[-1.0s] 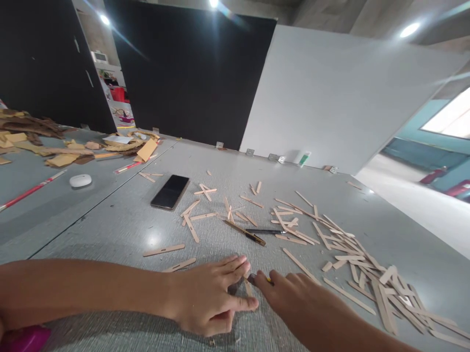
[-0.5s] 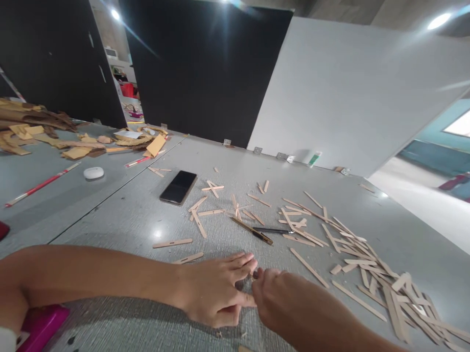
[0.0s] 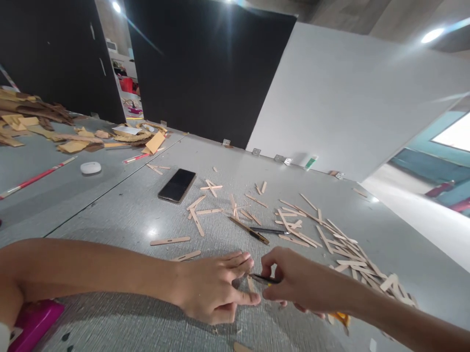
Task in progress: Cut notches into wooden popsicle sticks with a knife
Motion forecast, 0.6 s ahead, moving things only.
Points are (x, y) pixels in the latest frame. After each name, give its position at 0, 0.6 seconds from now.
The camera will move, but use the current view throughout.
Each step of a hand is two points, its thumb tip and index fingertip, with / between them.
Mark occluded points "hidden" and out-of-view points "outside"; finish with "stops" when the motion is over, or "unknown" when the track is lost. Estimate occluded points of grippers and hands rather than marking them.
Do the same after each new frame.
yellow and black utility knife: (297, 294) (261, 281)
right hand: (274, 288)/(268, 280) (281, 295)/(265, 293)

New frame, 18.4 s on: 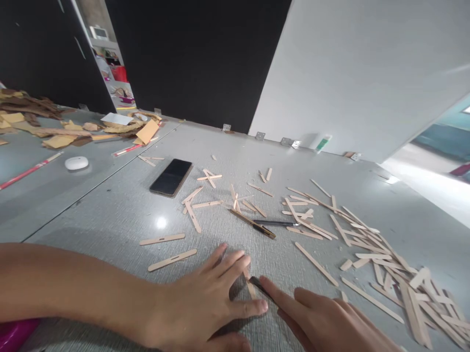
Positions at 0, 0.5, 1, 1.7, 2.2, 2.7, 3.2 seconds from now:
yellow and black utility knife: hidden (263, 287) (268, 291) (275, 296) (319, 284) (347, 282) (287, 229)
left hand: outside/(273, 304) outside/(269, 302) (243, 345)/(270, 305) (240, 345)/(271, 304) (238, 294)/(259, 282) (240, 278)/(243, 286) (232, 277)/(239, 280)

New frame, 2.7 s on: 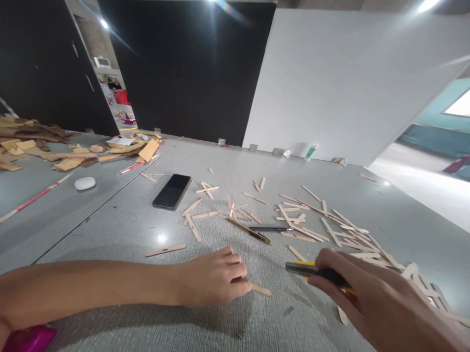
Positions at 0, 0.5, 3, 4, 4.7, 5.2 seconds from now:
yellow and black utility knife: (327, 275) (276, 232) (338, 263) hidden (315, 289) (321, 296)
wooden popsicle stick: (253, 287) (248, 283) (244, 305) (247, 285) (244, 285) (248, 278)
left hand: (238, 282)/(242, 290) (231, 282)/(237, 284) (236, 285)/(217, 296) (245, 331)/(259, 302) (242, 314)/(253, 284) (239, 304)/(236, 310)
right hand: (309, 270)/(318, 278) (268, 238)/(277, 243) (293, 269)/(288, 264) unknown

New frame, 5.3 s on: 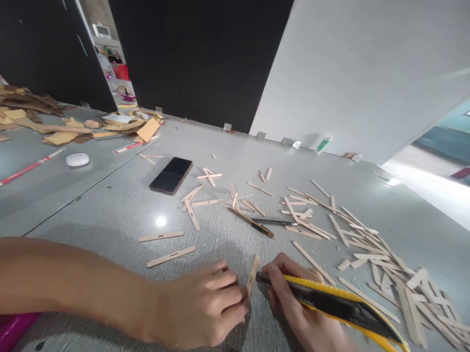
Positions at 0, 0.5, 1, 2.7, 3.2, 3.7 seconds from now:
yellow and black utility knife: (334, 303) (324, 299) (327, 299) hidden (318, 308) (318, 316)
wooden popsicle stick: (253, 276) (253, 280) (252, 283) (243, 291) (245, 284) (244, 284)
left hand: (242, 311)/(237, 309) (243, 311)/(238, 310) (235, 304)/(243, 314) (228, 304)/(242, 313) (240, 306)/(243, 304) (240, 310)/(261, 261)

